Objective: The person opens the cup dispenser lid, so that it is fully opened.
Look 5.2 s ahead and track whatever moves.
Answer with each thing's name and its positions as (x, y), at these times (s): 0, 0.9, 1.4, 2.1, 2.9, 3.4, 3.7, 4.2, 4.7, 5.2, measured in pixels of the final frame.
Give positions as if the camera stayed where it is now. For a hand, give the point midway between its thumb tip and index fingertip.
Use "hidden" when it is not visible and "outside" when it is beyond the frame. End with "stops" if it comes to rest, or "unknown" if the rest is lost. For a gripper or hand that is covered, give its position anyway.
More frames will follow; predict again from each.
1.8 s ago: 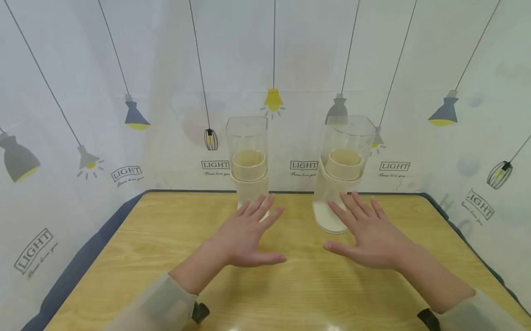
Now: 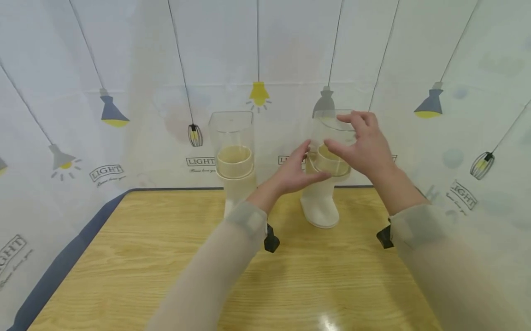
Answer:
left hand: (317, 156) (322, 164) (322, 168) (326, 166) stops

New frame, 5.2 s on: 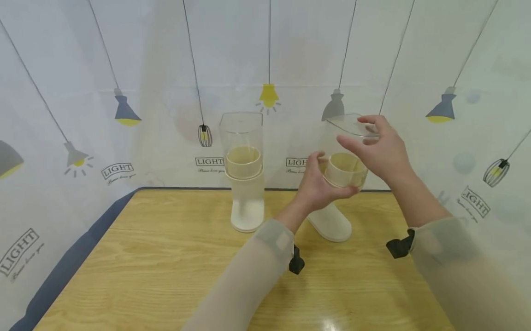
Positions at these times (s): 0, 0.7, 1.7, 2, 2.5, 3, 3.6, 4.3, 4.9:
clear plastic dispenser lid: (347, 147) (350, 145) (403, 128) (420, 128) (427, 166) (425, 197) (414, 198) (414, 194) (414, 192)
right hand: (344, 130) (344, 129) (395, 107) (417, 109) (430, 147) (426, 180) (417, 185) (414, 178) (413, 176)

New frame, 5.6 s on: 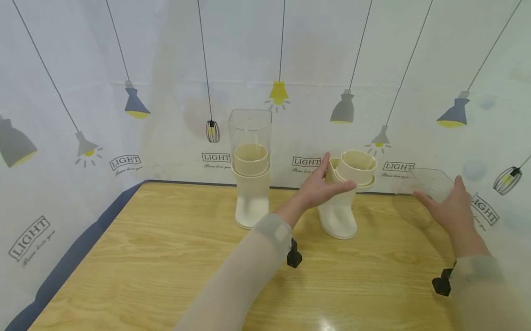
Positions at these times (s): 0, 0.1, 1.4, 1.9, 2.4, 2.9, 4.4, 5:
left hand: (337, 167) (335, 168) (269, 203) (236, 185) (231, 165) (241, 153) (251, 163) (252, 166)
right hand: (433, 182) (438, 182) (346, 197) (315, 188) (287, 161) (266, 138) (256, 143) (259, 144)

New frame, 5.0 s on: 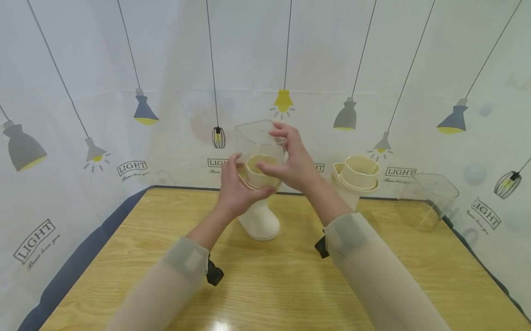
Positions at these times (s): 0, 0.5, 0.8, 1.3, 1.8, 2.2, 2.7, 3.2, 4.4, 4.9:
clear plastic dispenser lid: (260, 153) (258, 151) (259, 151) (256, 150) (250, 144) (255, 146) (255, 146) (265, 146) (320, 141) (354, 142)
right hand: (266, 148) (261, 148) (260, 145) (258, 143) (252, 143) (256, 137) (257, 136) (268, 132) (323, 132) (355, 132)

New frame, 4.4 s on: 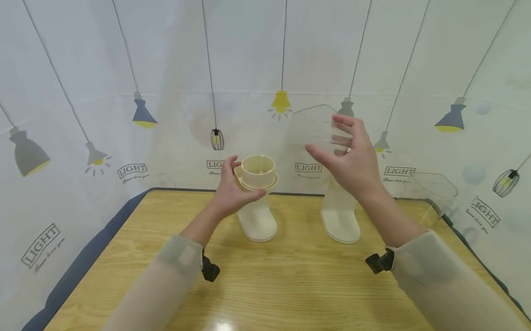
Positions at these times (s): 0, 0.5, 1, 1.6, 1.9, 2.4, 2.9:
clear plastic dispenser lid: (316, 143) (350, 142) (391, 137) (439, 156) (450, 179) (443, 215) (448, 226)
right hand: (319, 133) (351, 132) (398, 127) (443, 143) (451, 166) (446, 199) (453, 210)

